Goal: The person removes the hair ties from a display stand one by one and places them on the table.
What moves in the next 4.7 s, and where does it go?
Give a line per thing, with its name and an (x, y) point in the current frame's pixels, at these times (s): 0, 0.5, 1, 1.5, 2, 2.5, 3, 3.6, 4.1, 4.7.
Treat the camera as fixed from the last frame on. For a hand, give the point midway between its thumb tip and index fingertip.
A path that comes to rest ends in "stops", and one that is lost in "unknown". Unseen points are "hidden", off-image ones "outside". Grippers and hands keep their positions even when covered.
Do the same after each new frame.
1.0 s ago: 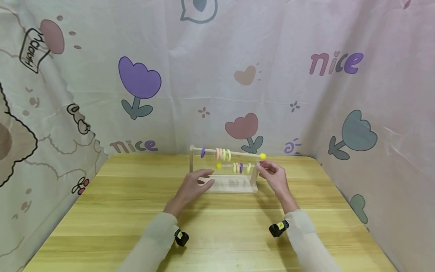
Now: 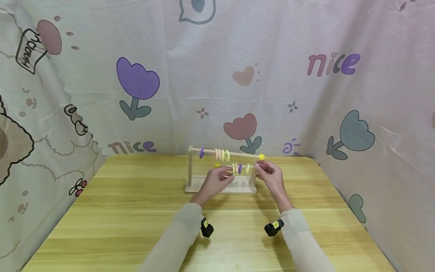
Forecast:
yellow hair tie: (233, 168) (233, 169) (234, 169) (228, 166) (224, 167) (219, 167) (216, 166) (214, 167) (213, 169) (209, 179)
left hand: (230, 174) (231, 175) (232, 175) (225, 172) (221, 173) (216, 174) (212, 173) (211, 175) (209, 178) (202, 187)

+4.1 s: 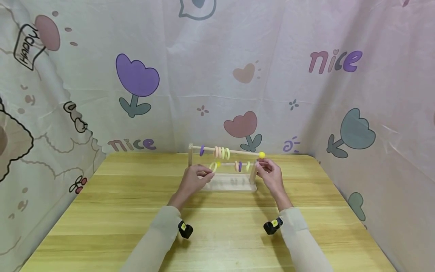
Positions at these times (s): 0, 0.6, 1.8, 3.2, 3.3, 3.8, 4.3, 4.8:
yellow hair tie: (213, 167) (209, 177) (196, 187) (174, 197) (173, 198) (169, 198) (167, 200) (165, 203)
left hand: (209, 176) (202, 185) (187, 197) (164, 204) (163, 205) (160, 207) (158, 207) (157, 210)

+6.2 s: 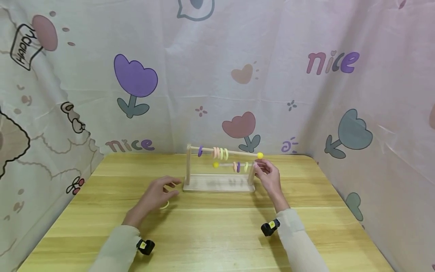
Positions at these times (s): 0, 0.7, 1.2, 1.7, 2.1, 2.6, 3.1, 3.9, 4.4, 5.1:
peach hair tie: (235, 167) (235, 167) (235, 167) (235, 167) (235, 167) (235, 167) (235, 167) (227, 165) (220, 165) (216, 165)
left hand: (174, 189) (198, 185) (210, 182) (220, 179) (225, 176) (233, 175) (232, 175) (223, 171) (216, 171) (210, 170)

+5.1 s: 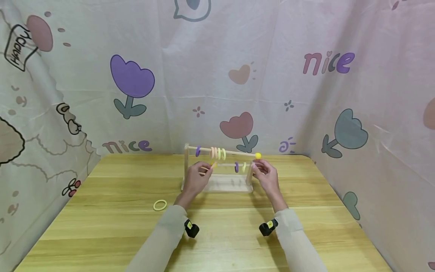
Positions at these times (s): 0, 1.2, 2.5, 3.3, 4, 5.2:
peach hair tie: (213, 165) (209, 169) (193, 183) (183, 192) (179, 199) (176, 202)
left hand: (207, 170) (204, 174) (186, 189) (174, 198) (170, 205) (169, 209)

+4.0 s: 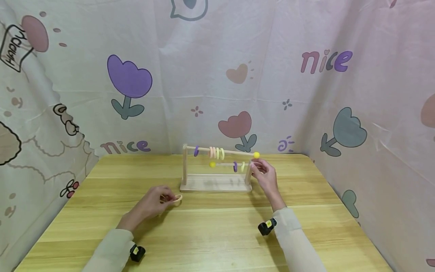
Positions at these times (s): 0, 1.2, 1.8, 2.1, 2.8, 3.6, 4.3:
left hand: (168, 205) (167, 210) (166, 210) (165, 210) (169, 203) (186, 195) (199, 185)

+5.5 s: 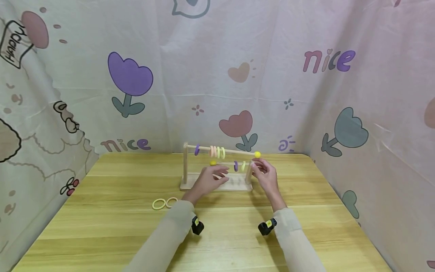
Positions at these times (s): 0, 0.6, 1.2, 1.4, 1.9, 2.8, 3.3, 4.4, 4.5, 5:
purple hair tie: (236, 166) (236, 166) (235, 166) (232, 165) (227, 164) (219, 164) (216, 164) (209, 168) (207, 169) (205, 177)
left hand: (225, 175) (234, 173) (231, 174) (229, 172) (224, 171) (215, 171) (211, 171) (204, 176) (203, 177) (199, 186)

